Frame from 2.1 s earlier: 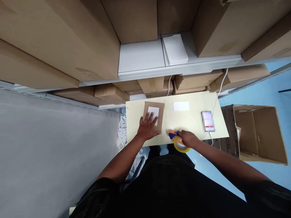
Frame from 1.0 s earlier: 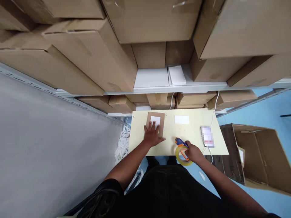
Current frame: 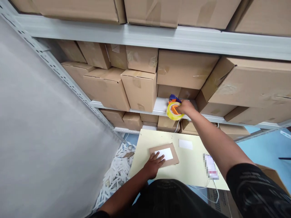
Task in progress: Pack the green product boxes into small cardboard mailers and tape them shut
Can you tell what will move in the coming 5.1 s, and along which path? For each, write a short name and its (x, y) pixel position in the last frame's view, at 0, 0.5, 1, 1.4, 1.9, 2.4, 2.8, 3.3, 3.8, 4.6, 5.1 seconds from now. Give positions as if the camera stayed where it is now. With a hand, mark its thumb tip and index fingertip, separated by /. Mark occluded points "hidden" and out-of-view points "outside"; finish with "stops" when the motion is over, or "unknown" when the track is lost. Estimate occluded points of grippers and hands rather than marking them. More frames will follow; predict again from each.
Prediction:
small cardboard mailer: (164, 156) (164, 156) (164, 156) (164, 157) (165, 151) (167, 150) (164, 146) stops
left hand: (157, 172)/(166, 160) (153, 169)/(158, 157) (154, 159)/(151, 154) (155, 160)/(153, 159) (155, 154)/(154, 150) (165, 153)/(168, 149) (189, 151)/(187, 150) (192, 147)/(191, 145) (191, 145)/(191, 145) stops
right hand: (177, 109)/(179, 107) (174, 106)/(178, 101) (178, 158)/(178, 156) (179, 162)/(177, 166) (181, 153)/(178, 153) (188, 173)/(185, 174) (194, 171)/(191, 172) (200, 168)/(197, 169) (198, 167)/(196, 168) (197, 165)/(195, 167) (197, 161)/(194, 162)

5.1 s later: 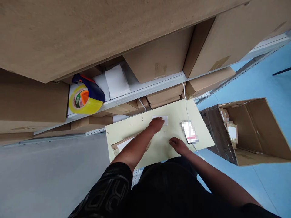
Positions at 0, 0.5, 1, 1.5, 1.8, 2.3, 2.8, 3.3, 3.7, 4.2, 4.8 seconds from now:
white shipping label: (163, 120) (163, 121) (162, 121) (163, 122) (163, 120) (164, 123) (170, 122) (173, 122) (177, 124) (135, 150) (87, 198)
left hand: (162, 125)/(162, 124) (155, 119)/(154, 118) (154, 119)/(154, 118) (156, 119)/(155, 119) (155, 120)/(156, 120) (161, 121)/(160, 123) (165, 121)/(166, 116) (165, 123)/(168, 116) (166, 121)/(168, 122) (113, 159)/(117, 161) (57, 217)/(71, 210)
right hand: (170, 142)/(169, 142) (166, 134)/(164, 127) (166, 133)/(165, 129) (166, 133)/(165, 129) (166, 133)/(165, 128) (160, 132)/(163, 122) (173, 122)/(174, 126) (178, 122)/(179, 128) (184, 136)/(182, 133) (149, 156)/(147, 146) (69, 215)/(89, 195)

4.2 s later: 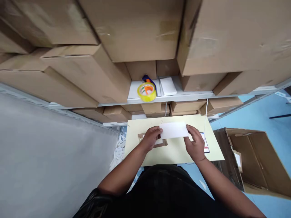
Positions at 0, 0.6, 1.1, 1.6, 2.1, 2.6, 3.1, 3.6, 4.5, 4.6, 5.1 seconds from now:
white shipping label: (175, 130) (149, 146) (160, 164) (160, 144) (158, 149) (160, 149) (161, 147) (160, 145) (143, 151) (141, 152) (134, 149)
left hand: (163, 129)/(161, 134) (132, 150)/(135, 153) (139, 149)/(147, 159) (146, 154)/(149, 153) (136, 153)/(138, 155) (139, 153)/(140, 155) (142, 150)/(142, 153) (143, 147)/(143, 149) (141, 147)/(142, 149) (138, 148)/(140, 150) (110, 158)/(112, 159)
right hand: (186, 135)/(186, 128) (142, 150)/(146, 147) (153, 158)/(152, 153) (154, 152)/(156, 140) (153, 152)/(156, 142) (155, 152)/(158, 140) (156, 149)/(158, 144) (156, 146)/(158, 142) (144, 146)/(141, 148) (144, 146)/(141, 149) (142, 142)/(142, 145)

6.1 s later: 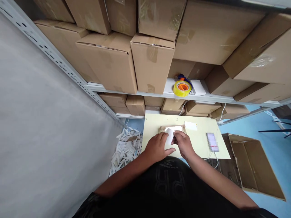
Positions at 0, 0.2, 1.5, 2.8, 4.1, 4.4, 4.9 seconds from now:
small cardboard mailer: (173, 130) (173, 130) (172, 132) (176, 130) (271, 151) (287, 156) outside
white shipping label: (169, 138) (167, 137) (174, 131) (177, 130) (279, 152) outside outside
left hand: (171, 147)/(169, 137) (165, 136)/(166, 135) (168, 130)/(168, 128) (168, 128)/(168, 126) (278, 142)/(269, 138) outside/(286, 142) outside
right hand: (174, 132)/(172, 135) (174, 138)/(172, 139) (183, 131)/(183, 133) (194, 134)/(188, 134) outside/(287, 165) outside outside

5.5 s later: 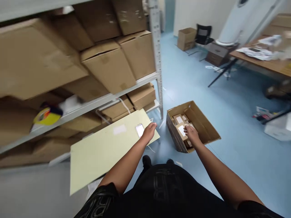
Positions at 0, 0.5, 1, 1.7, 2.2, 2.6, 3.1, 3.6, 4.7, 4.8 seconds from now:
green product box: hidden outside outside outside hidden hidden hidden outside (69, 166) (76, 162)
left hand: (155, 124)/(158, 125) (92, 195)/(99, 187) outside outside outside unknown
right hand: (186, 126)/(183, 128) (134, 143)/(136, 144) outside/(81, 214) outside outside outside outside outside unknown

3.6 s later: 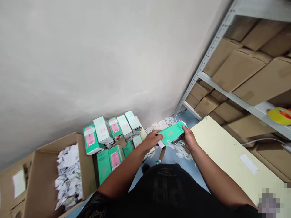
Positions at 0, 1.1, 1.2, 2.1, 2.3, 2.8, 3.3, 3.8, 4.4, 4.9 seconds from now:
green product box: (172, 133) (246, 142) (236, 139) (248, 137) (248, 138) (246, 140) (250, 138) (243, 137) (285, 141) hidden
pink bottle with silver lid: hidden hidden hidden (240, 139) (240, 141) (238, 142) (245, 139) (271, 126) (289, 144) (284, 150)
left hand: (164, 136)/(164, 133) (236, 150)/(237, 138) (234, 145)/(234, 135) (235, 136)/(237, 134) (235, 137)/(239, 135) (239, 145)/(234, 139) (246, 142)/(245, 137) (263, 123)/(265, 120) outside/(290, 130) outside/(283, 144)

